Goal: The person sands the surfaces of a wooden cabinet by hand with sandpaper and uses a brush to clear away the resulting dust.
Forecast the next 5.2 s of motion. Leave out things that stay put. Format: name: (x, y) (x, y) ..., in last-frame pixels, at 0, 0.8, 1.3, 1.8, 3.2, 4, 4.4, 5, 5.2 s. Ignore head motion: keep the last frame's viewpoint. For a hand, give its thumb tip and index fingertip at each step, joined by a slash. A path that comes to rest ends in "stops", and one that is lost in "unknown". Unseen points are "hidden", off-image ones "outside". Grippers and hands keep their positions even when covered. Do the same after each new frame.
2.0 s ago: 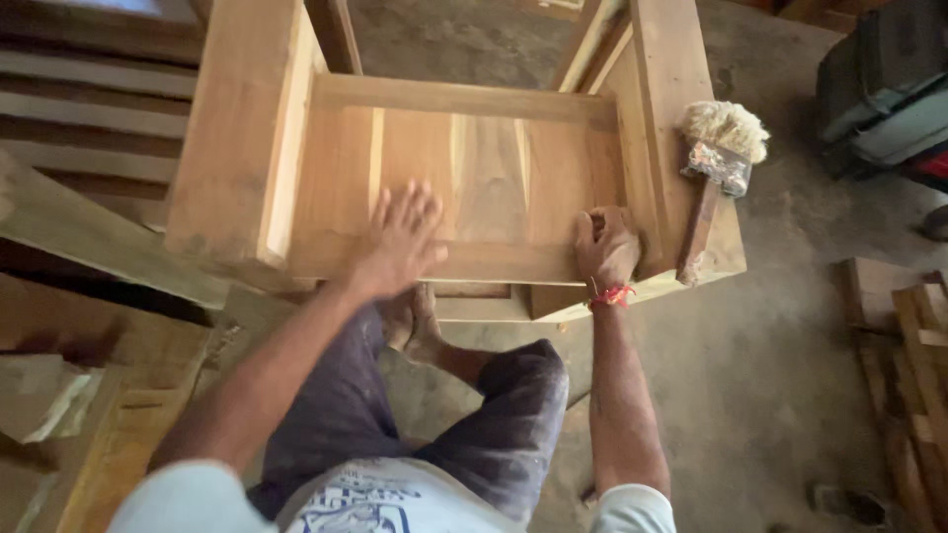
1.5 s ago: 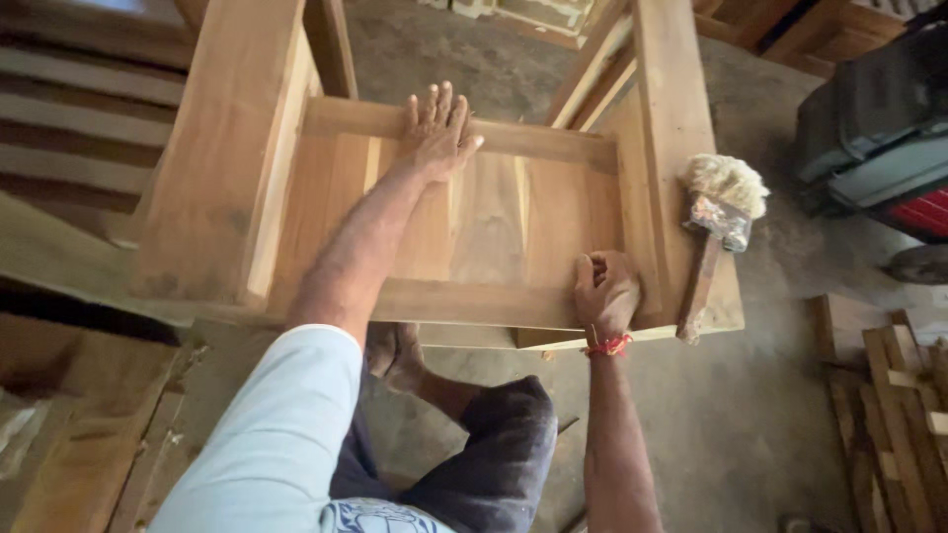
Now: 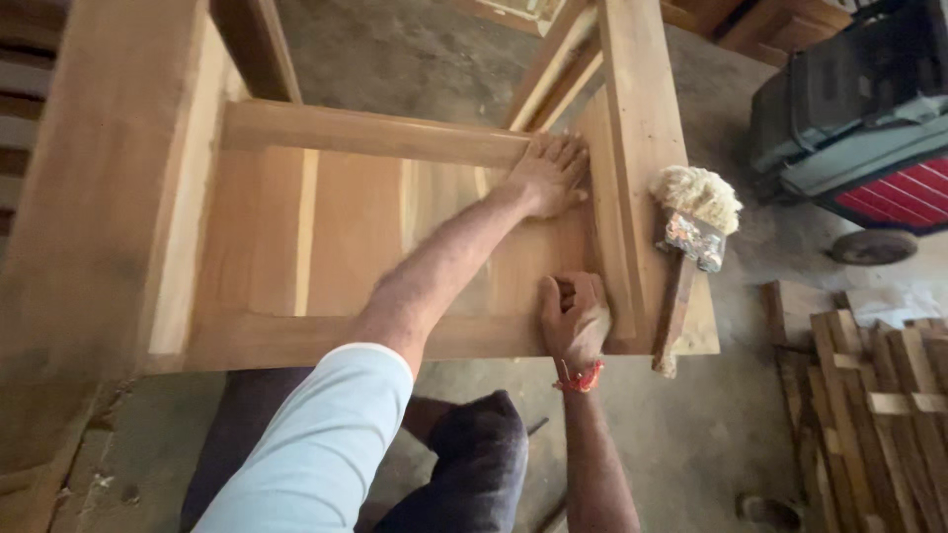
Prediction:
left hand: (582, 193)/(582, 148) (461, 166)/(457, 121) (490, 174)/(496, 137) (469, 171)/(468, 133) (499, 185)/(495, 140) (558, 185)/(560, 147) (344, 137)/(319, 89) (506, 172)/(504, 126) (368, 141)/(351, 92)

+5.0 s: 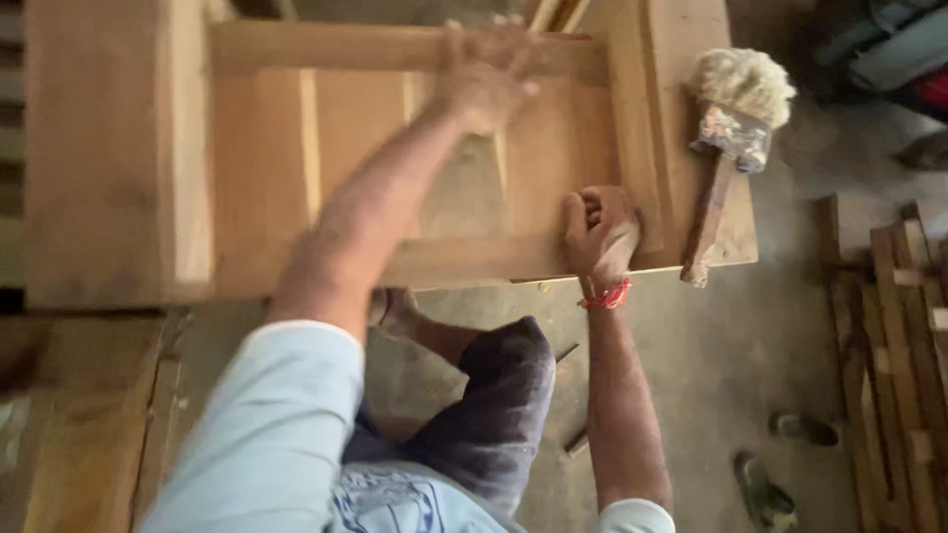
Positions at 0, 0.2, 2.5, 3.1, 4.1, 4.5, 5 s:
reddish-brown sandpaper piece: hidden hidden hidden (76, 163) hidden hidden (396, 410)
left hand: (524, 78)/(520, 24) (371, 54)/outside unknown
right hand: (573, 195)/(582, 199) (573, 194)/(585, 198) (586, 193)/(585, 197) (592, 203)/(591, 205) (583, 190)/(590, 200) (551, 236)/(558, 226) (419, 419)/(390, 403)

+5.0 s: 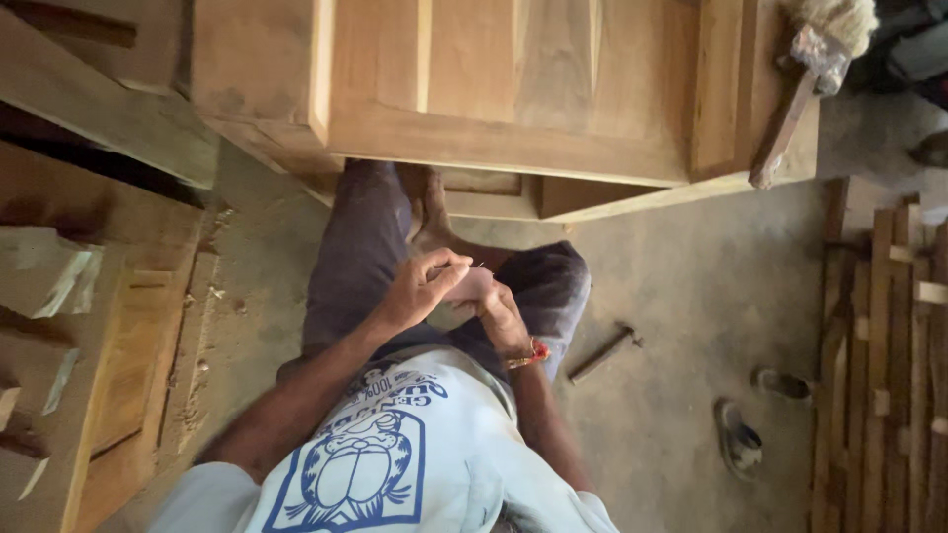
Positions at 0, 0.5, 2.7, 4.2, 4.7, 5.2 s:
reddish-brown sandpaper piece: (470, 286) (430, 320) (470, 289) (479, 300) (472, 294) (470, 301)
left hand: (460, 269)/(467, 265) (430, 263)/(428, 247) (266, 129)/(265, 132) (480, 196)/(491, 128) (490, 205)/(495, 119) (526, 121)/(518, 44)
right hand: (493, 292)/(458, 284) (434, 306)/(425, 307) (488, 276)/(471, 282) (499, 292)/(479, 285) (489, 284)/(471, 280) (490, 292)/(471, 286)

